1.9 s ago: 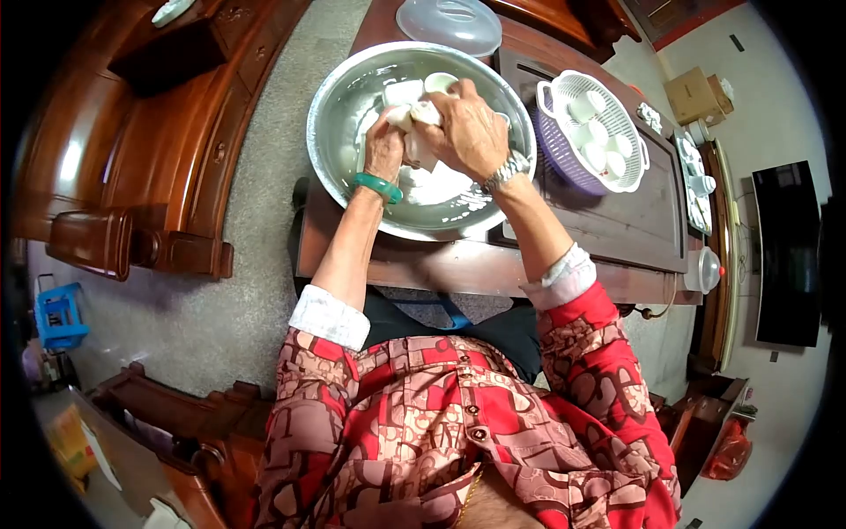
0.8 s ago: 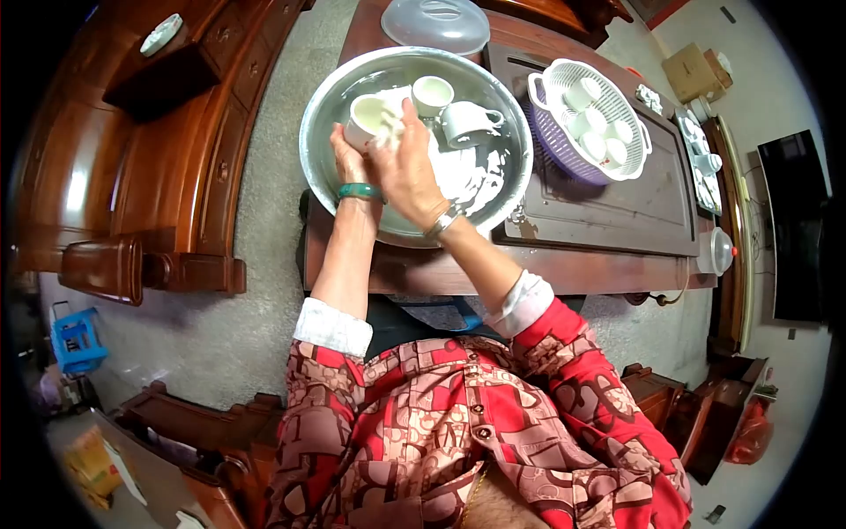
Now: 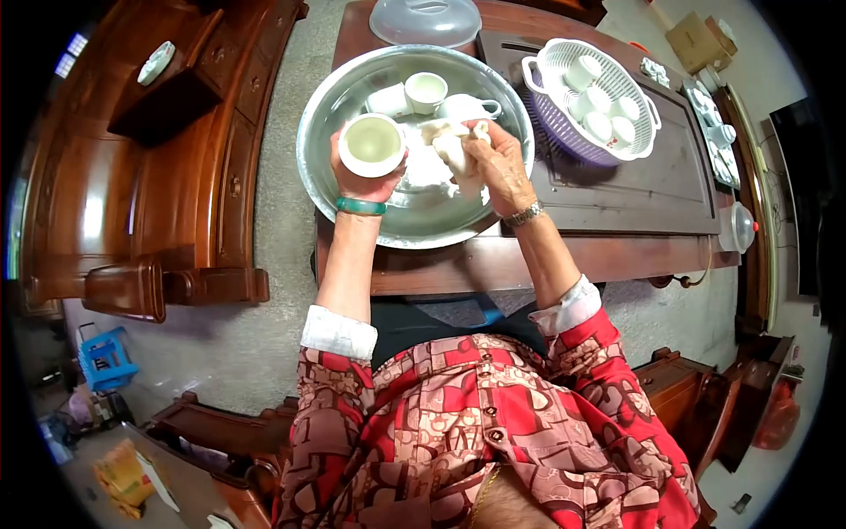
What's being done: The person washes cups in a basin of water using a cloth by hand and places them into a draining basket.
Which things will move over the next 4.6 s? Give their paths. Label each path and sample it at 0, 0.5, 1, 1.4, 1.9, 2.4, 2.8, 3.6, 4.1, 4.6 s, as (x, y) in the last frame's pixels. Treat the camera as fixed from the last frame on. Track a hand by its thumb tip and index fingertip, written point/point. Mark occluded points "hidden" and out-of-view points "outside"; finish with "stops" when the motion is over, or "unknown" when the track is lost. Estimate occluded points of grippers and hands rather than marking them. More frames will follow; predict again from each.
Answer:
white ceramic cup with red pattern: (371, 145) (389, 139) (403, 146) (407, 144) (414, 141) (417, 142) (413, 150) (424, 161) (417, 109) (371, 141)
white washing cloth: (456, 149) (398, 138) (421, 148) (427, 141) (435, 140) (442, 145) (441, 161) (468, 144) stops
left hand: (333, 130)/(376, 114) (364, 117)/(397, 108) (380, 118)/(402, 122) (385, 117)/(402, 119) (387, 114)/(406, 118) (386, 115)/(408, 114) (403, 123)/(411, 125) (447, 165)/(410, 150) (449, 113)/(412, 83) (359, 119)/(395, 133)
right hand: (466, 142)/(456, 129) (417, 154)/(392, 133) (432, 165)/(419, 153) (437, 169)/(433, 162) (444, 164)/(442, 164) (446, 168)/(444, 158) (459, 166)/(452, 158) (480, 160)/(481, 146) (487, 158)/(484, 151) (488, 158)/(482, 146)

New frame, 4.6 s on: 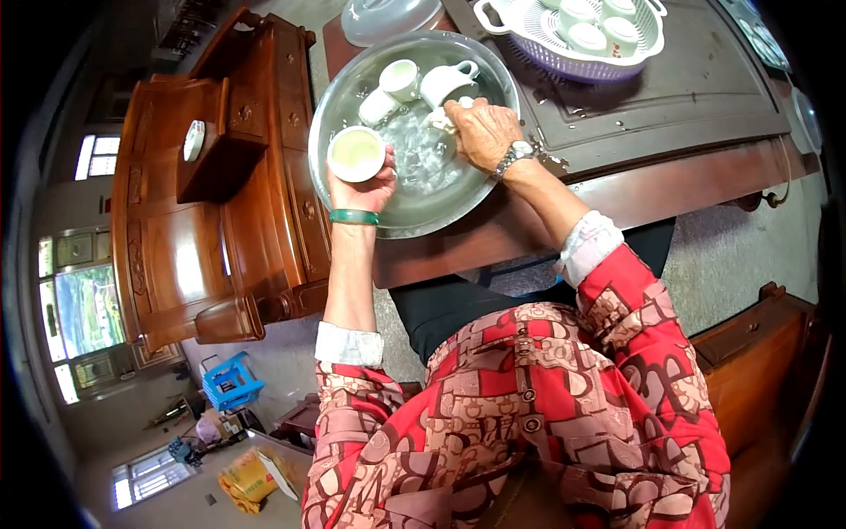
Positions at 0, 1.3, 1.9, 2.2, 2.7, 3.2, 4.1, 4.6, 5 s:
white ceramic cup with red pattern: (356, 153) (389, 178) (387, 171) (386, 164) (354, 59) outside outside stops
white washing cloth: (447, 118) (440, 117) (440, 114) (442, 115) (447, 117) (455, 113) (462, 106) (459, 111) (451, 115)
left hand: (337, 141)/(374, 137) (359, 159)/(401, 159) (362, 162)/(401, 160) (355, 149)/(387, 148) (343, 45)/(322, 52) outside (545, 9)/outside (541, 5)/outside outside

